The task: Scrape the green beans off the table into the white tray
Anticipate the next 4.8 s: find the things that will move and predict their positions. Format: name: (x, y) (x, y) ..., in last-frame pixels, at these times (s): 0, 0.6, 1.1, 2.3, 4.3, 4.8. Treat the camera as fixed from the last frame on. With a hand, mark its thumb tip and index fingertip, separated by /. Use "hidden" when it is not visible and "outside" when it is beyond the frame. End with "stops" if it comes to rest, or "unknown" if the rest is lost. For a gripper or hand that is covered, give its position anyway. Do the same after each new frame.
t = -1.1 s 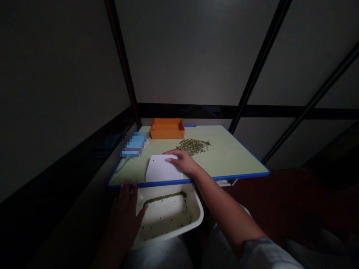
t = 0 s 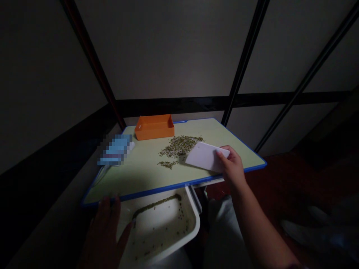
white plastic scraper: (206, 157) (189, 160) (189, 160) (191, 158) (186, 157) (189, 157)
right hand: (216, 151)/(219, 154) (195, 151)/(198, 152) (195, 151)/(198, 153) (198, 149)/(201, 152) (199, 148)/(200, 148) (197, 148)/(196, 144)

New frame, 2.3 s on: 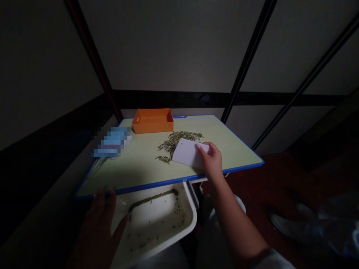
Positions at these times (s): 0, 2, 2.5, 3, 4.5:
right hand: (198, 145)/(200, 147) (198, 144)/(199, 144) (197, 144)/(196, 140) (196, 143)/(193, 137) (194, 144)/(191, 139)

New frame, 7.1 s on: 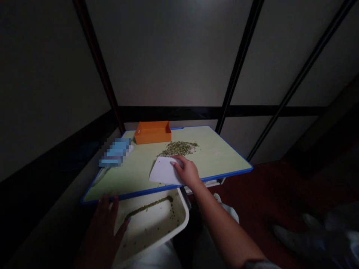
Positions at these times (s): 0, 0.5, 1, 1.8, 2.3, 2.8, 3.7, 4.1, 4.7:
white plastic scraper: (167, 170) (161, 172) (167, 166) (189, 158) (189, 160) (190, 162) (191, 160) (188, 156) (187, 158)
right hand: (173, 162)/(171, 157) (170, 165)/(169, 160) (178, 159)/(175, 156) (198, 152)/(197, 149) (198, 154)/(196, 150) (198, 156)/(197, 152) (198, 153)/(197, 150) (193, 150)/(192, 147) (192, 150)/(191, 148)

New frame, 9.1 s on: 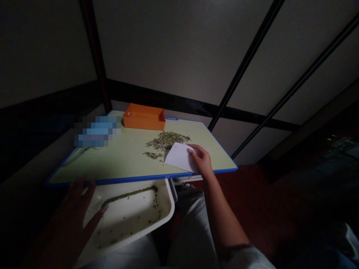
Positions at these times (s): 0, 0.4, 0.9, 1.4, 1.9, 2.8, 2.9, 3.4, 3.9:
white plastic scraper: (181, 158) (177, 161) (176, 164) (172, 172) (178, 164) (185, 162) (189, 161) (180, 161) (174, 159)
right hand: (189, 150)/(187, 146) (187, 153)/(186, 150) (189, 164)/(188, 153) (188, 168)/(185, 159) (191, 165)/(189, 154) (197, 162)/(196, 153) (201, 160)/(201, 152) (193, 161)/(192, 152) (186, 158)/(185, 150)

